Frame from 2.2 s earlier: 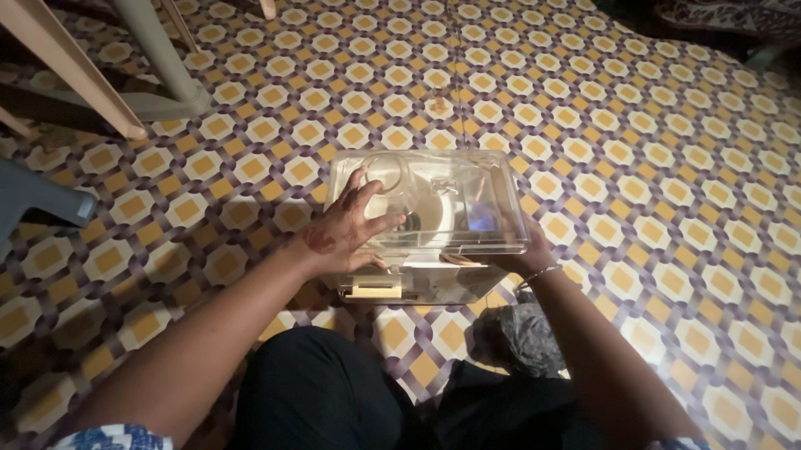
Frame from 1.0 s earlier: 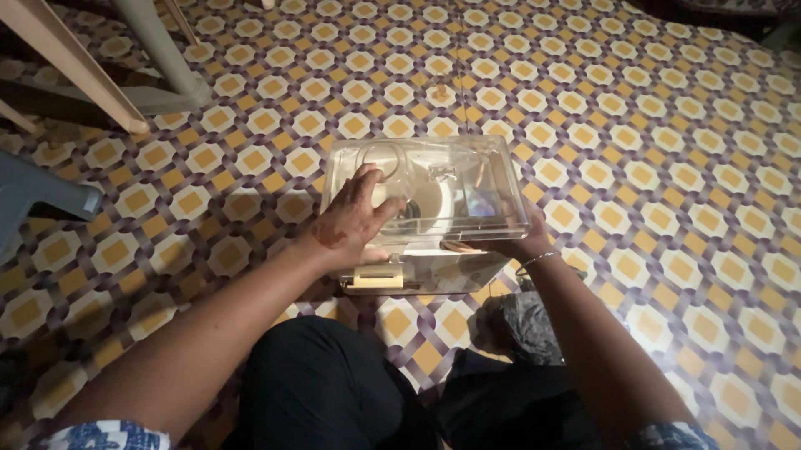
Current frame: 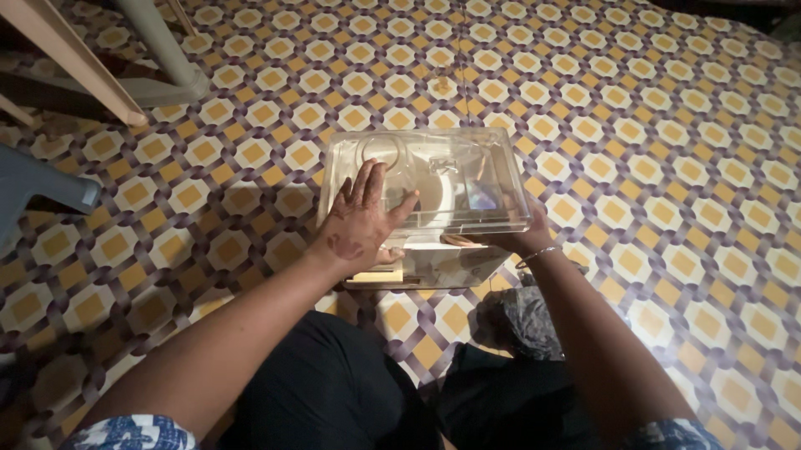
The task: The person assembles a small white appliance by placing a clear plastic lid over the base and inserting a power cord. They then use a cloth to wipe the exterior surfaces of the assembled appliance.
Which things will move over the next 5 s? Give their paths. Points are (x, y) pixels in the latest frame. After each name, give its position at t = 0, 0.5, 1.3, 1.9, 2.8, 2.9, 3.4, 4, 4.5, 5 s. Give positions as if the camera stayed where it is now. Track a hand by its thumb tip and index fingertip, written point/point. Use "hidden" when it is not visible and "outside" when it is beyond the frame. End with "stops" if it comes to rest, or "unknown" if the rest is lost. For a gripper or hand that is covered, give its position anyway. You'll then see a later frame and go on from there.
clear plastic lid: (423, 181) (424, 181) (422, 183) (419, 184) (426, 177) (427, 180) (445, 159) stops
left hand: (401, 257)/(416, 191) (401, 259)/(419, 191) (400, 257)/(417, 190) (389, 254)/(409, 197) (360, 176)/(359, 153) (362, 176)/(361, 152) (299, 214)/(288, 192) (222, 350)/(225, 344) (233, 352)/(236, 351) (196, 306)/(198, 308)
right hand: (466, 232)/(480, 186) (467, 229)/(475, 188) (516, 198)/(517, 185) (517, 203)/(519, 177) (508, 190)/(527, 161) (506, 192)/(531, 159) (479, 252)/(507, 213) (417, 369)/(419, 353) (390, 375)/(388, 360) (431, 351)/(419, 335)

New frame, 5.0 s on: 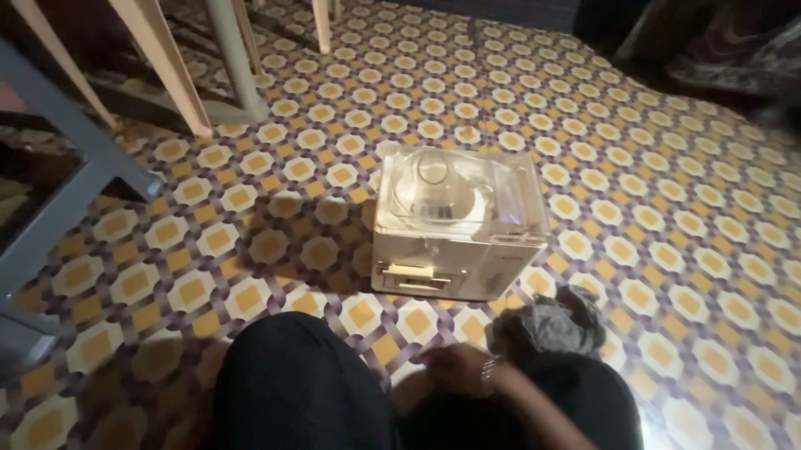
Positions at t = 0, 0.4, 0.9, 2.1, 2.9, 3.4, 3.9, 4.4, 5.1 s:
clear plastic lid: (459, 195) (459, 195) (459, 195) (456, 236) (447, 230) (451, 235) (484, 219) (473, 213) (471, 209)
white boxy appliance base: (453, 236) (453, 236) (453, 207) (459, 261) (445, 247) (447, 257) (477, 241) (465, 234) (463, 229)
left hand: (229, 318)/(226, 323) (343, 170)/(362, 177) (365, 179)/(379, 182) (343, 271)/(355, 268) (353, 245)/(367, 244) (352, 280)/(355, 276) (438, 309)/(421, 305) (413, 284)/(414, 258) (418, 271)/(410, 280)
right hand: (436, 372)/(425, 357) (496, 295)/(485, 299) (459, 315)/(485, 283) (479, 313)/(496, 296) (419, 351)/(442, 321) (443, 346)/(457, 331) (515, 311)/(522, 302) (519, 278)/(555, 268) (519, 279)/(554, 270)

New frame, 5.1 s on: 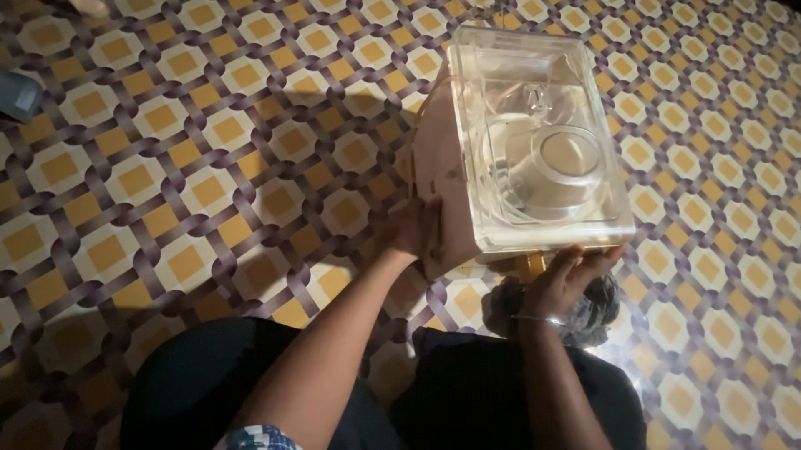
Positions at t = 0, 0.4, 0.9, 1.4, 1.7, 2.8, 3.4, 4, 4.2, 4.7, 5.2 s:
clear plastic lid: (537, 138) (540, 142) (547, 142) (547, 142) (547, 142) (547, 142) (547, 142) (547, 142) (547, 142) (547, 142) (565, 147)
white boxy appliance base: (517, 165) (519, 170) (526, 168) (526, 168) (526, 168) (526, 168) (526, 168) (526, 168) (526, 168) (526, 168) (545, 179)
left hand: (439, 205)/(425, 211) (439, 200)/(426, 215) (448, 206)/(436, 183) (432, 204)/(446, 176) (439, 193)/(451, 175) (462, 197)/(458, 173) (460, 185)/(468, 165) (458, 172)/(467, 174) (464, 174)/(469, 183) (482, 204)/(466, 193) (482, 269)/(441, 244)
right hand: (579, 252)/(625, 242) (539, 253)/(602, 239) (462, 249)/(495, 217) (468, 245)/(499, 218) (472, 245)/(502, 228) (482, 157)/(469, 147) (433, 173)/(424, 126) (405, 183)/(406, 136) (428, 162)/(428, 132) (675, 290)/(678, 278) (625, 262)/(588, 247)

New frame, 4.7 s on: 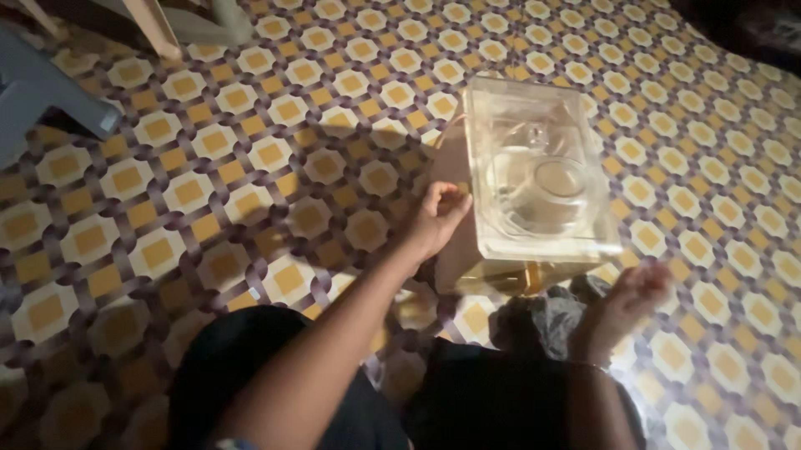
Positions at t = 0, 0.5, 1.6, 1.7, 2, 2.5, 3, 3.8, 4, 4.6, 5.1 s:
clear plastic lid: (538, 169) (538, 160) (488, 143) (490, 149) (476, 149) (490, 132) (487, 132) (478, 136) (489, 134) (488, 137) (478, 140)
white boxy appliance base: (522, 198) (522, 188) (477, 173) (479, 178) (465, 177) (475, 164) (471, 162) (460, 167) (467, 165) (464, 167) (455, 170)
left hand: (467, 205)/(454, 198) (469, 261)/(434, 247) (432, 216)/(426, 221) (415, 232)/(427, 229) (443, 225)/(435, 236) (382, 142)/(392, 144) (482, 176)/(405, 182) (433, 148)/(404, 151) (451, 153)/(417, 154) (447, 159)/(413, 150) (427, 185)/(412, 167)
right hand: (633, 269)/(637, 262) (597, 257)/(566, 250) (597, 197)/(576, 191) (608, 142)/(583, 146) (596, 126)/(571, 129) (586, 188)/(577, 203) (557, 213)/(543, 207) (531, 238)/(513, 236) (545, 225)/(543, 216) (551, 217)/(528, 214) (554, 215)/(529, 210)

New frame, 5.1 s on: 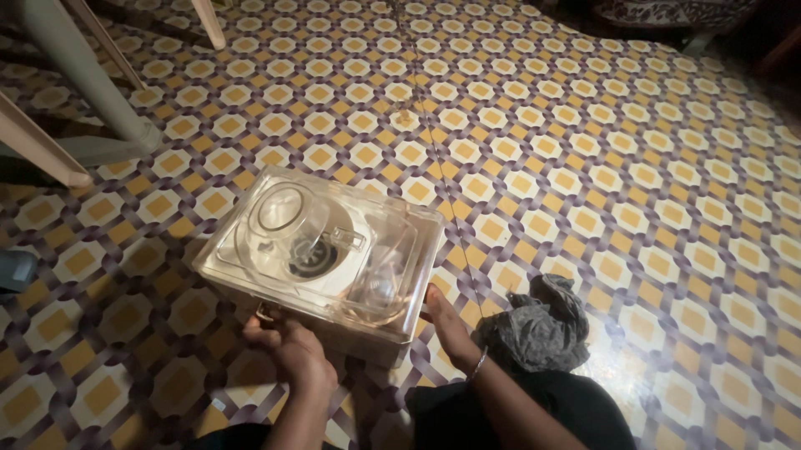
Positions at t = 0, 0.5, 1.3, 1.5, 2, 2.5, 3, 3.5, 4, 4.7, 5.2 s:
clear plastic lid: (325, 251) (325, 258) (330, 261) (329, 262) (331, 272) stops
white boxy appliance base: (329, 274) (329, 280) (336, 280) (334, 282) (337, 291) stops
gray cloth: (538, 329) (538, 329) (538, 329) (538, 329) (538, 329) (538, 329) (538, 329) (532, 330) (458, 410) (458, 405) (449, 411)
left hand: (291, 324)/(266, 314) (283, 321)/(259, 312) (315, 334)/(310, 325) (354, 341)/(308, 331) (376, 342)/(317, 317) (403, 358)/(377, 333) (393, 370)/(378, 362) (388, 401)/(317, 371) outside/(426, 396) (423, 401)/(425, 385) (421, 398)/(406, 379)
right hand: (431, 292)/(413, 288) (432, 286)/(413, 284) (393, 355)/(406, 310) (393, 358)/(402, 313) (398, 360)/(413, 311) (413, 393)/(414, 326) (426, 377)/(423, 332) (526, 310)/(532, 304) (483, 400)/(463, 393) (468, 402)/(467, 361) (477, 392)/(459, 394)

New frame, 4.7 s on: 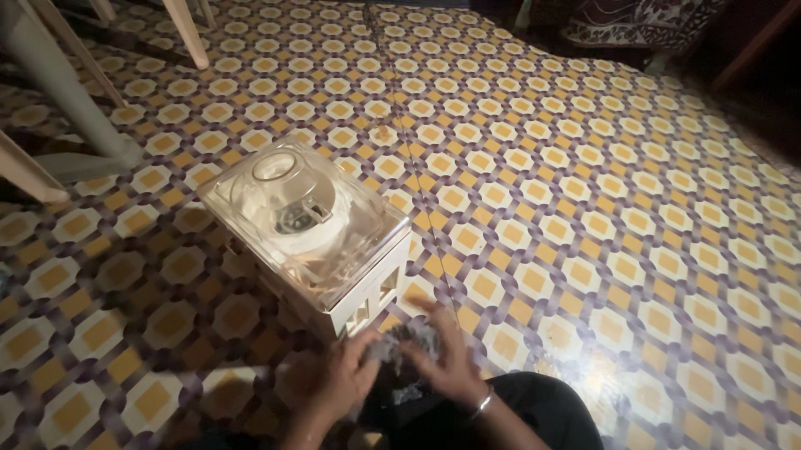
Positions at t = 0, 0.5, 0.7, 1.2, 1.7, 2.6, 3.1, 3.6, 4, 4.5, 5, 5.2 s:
gray cloth: (404, 361) (397, 368) (405, 364) (416, 367) (399, 355) (413, 368) (411, 376) (407, 373) (399, 382) (424, 331) (374, 330) (377, 320)
left hand: (373, 352)/(377, 339) (371, 349)/(362, 335) (398, 367)/(379, 324) (375, 362)/(382, 364) (366, 331)/(374, 339) (415, 388)/(394, 326) (411, 387)/(397, 349) (377, 338)/(387, 345) (382, 343)/(387, 343) (317, 323)/(285, 308) (355, 298)/(264, 277) (353, 298)/(285, 276)
right hand: (407, 349)/(412, 314) (419, 345)/(405, 349) (411, 343)/(398, 357) (448, 312)/(450, 314) (454, 305)/(466, 312) (443, 334)/(411, 334) (427, 347)/(415, 346) (423, 344)/(412, 341) (412, 346)/(398, 344) (462, 296)/(448, 287) (370, 316)/(379, 295) (390, 294)/(399, 275)

